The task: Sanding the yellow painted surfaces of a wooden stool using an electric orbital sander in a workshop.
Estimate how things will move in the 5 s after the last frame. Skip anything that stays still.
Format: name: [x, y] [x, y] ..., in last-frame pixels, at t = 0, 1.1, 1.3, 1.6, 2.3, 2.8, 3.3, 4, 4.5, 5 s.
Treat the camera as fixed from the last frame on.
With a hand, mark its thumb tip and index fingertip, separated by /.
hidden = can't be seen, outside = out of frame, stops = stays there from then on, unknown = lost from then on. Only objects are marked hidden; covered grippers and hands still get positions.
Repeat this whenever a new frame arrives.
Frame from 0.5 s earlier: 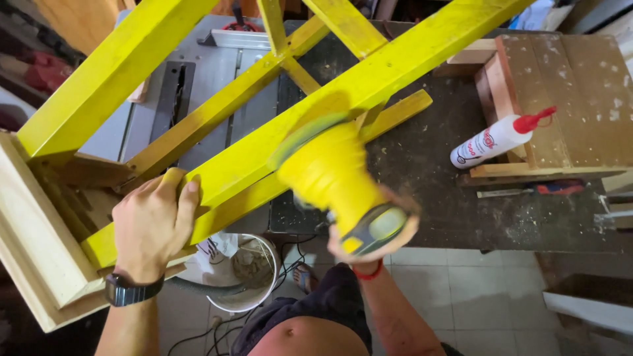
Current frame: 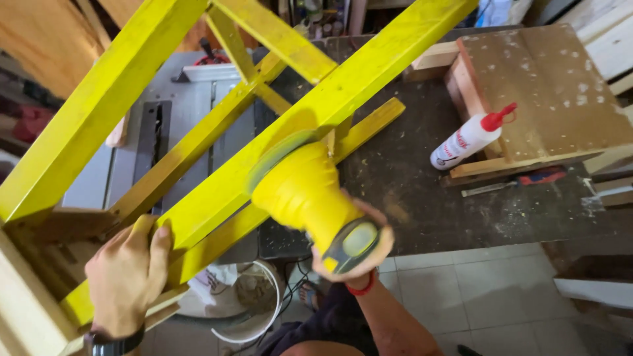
yellow electric orbital sander: [312, 201] [364, 163] [369, 164] [390, 146] [344, 185] [303, 225] [288, 244] stops
left hand: [163, 227]/[149, 251] [160, 236]/[152, 245] [163, 231]/[153, 246] [161, 232]/[155, 247] [154, 237]/[148, 254] [267, 283]/[283, 255] [280, 281]/[325, 255] [298, 259]/[333, 238] [291, 255]/[326, 239] [292, 253]/[327, 233]
right hand: [318, 246]/[389, 230] [366, 202]/[428, 167] [368, 205]/[439, 167] [388, 190]/[475, 159] [345, 230]/[417, 195] [321, 261]/[357, 227] [301, 281]/[325, 251] [281, 274]/[308, 281] [284, 270]/[305, 277] [281, 269]/[300, 274]

